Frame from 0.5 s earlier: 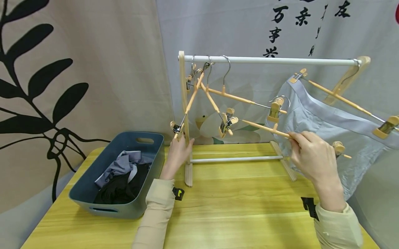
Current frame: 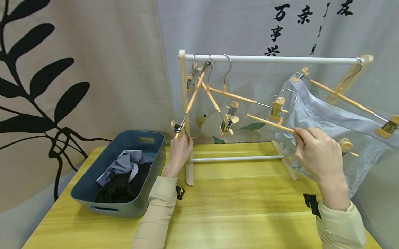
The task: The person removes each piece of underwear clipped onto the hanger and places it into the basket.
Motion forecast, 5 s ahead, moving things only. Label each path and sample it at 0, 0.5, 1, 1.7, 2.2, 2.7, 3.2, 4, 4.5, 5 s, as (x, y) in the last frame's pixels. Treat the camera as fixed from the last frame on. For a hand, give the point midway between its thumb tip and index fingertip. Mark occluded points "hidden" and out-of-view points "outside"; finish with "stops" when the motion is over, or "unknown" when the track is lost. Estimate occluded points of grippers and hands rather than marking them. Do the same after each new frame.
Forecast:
wooden clip hanger: (279, 126) (285, 113) (281, 93) (269, 89) (261, 95) (253, 95) (243, 95) stops
right hand: (292, 131) (298, 117) (296, 98) (284, 95) (278, 101) (272, 98) (263, 98) (283, 94) (304, 95) (321, 95)

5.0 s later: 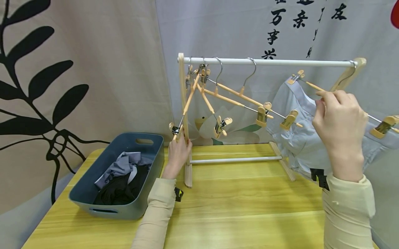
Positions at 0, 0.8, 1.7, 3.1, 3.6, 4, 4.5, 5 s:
wooden clip hanger: (332, 96) (332, 96) (329, 96) (316, 98) (295, 109) (281, 119) (266, 130) (254, 139)
light blue-gray underwear: (312, 140) (312, 140) (316, 139) (301, 141) (283, 152) (272, 158) (261, 166) (250, 172)
left hand: (183, 132) (183, 132) (182, 132) (182, 132) (182, 132) (183, 132) (191, 128) (200, 123)
right hand: (317, 97) (338, 100) (340, 103) (326, 106) (307, 116) (293, 126) (279, 136) (266, 142)

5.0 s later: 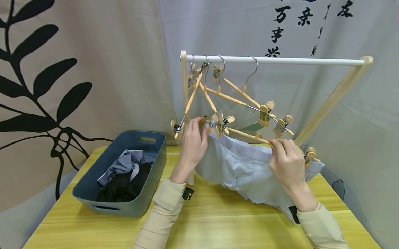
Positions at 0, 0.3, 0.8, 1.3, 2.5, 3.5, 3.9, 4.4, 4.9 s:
wooden clip hanger: (257, 138) (251, 142) (247, 145) (246, 146) (244, 147) (241, 148) (240, 149) (236, 149) (235, 149)
light blue-gray underwear: (252, 172) (247, 173) (243, 174) (242, 175) (252, 192) (257, 196) (259, 196) stops
left hand: (202, 122) (202, 122) (201, 126) (200, 128) (198, 129) (220, 144) (221, 147) (218, 146) (217, 146)
right hand: (268, 142) (263, 145) (259, 148) (258, 148) (255, 149) (253, 150) (252, 150) (275, 146) (276, 150)

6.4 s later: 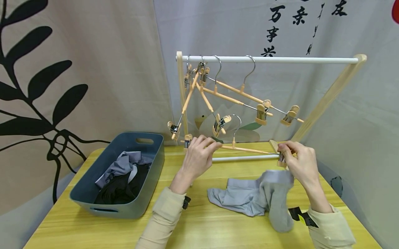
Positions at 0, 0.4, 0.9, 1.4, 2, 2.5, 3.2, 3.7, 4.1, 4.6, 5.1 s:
wooden clip hanger: (234, 148) (234, 147) (236, 147) (243, 146) (255, 142) (258, 141) (262, 139) (264, 139) (267, 138) (273, 137) (276, 132)
light blue-gray underwear: (259, 197) (259, 197) (259, 197) (259, 197) (259, 206) (260, 206) (237, 198) (170, 154) (130, 152) (137, 170) (124, 173)
left hand: (215, 146) (213, 145) (215, 146) (225, 148) (257, 201) (250, 206) (224, 190) (159, 151) (115, 147) (132, 153) (171, 142)
right hand: (275, 145) (275, 144) (254, 147) (260, 148) (272, 143) (274, 144) (282, 144) (283, 144) (287, 142) (292, 140) (296, 137)

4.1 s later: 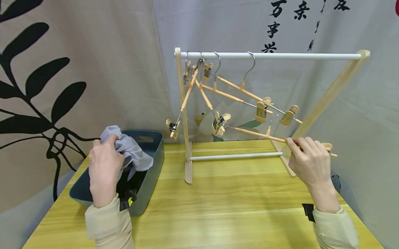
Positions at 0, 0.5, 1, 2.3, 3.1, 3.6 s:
wooden clip hanger: (267, 136) (273, 135) (277, 131) (293, 94) (275, 87) hidden
light blue-gray underwear: (128, 150) (136, 168) (124, 172) stops
left hand: (114, 146) (131, 151) (170, 140) (182, 128) (182, 128) unknown
right hand: (288, 141) (293, 139) (296, 135) (316, 98) (296, 89) unknown

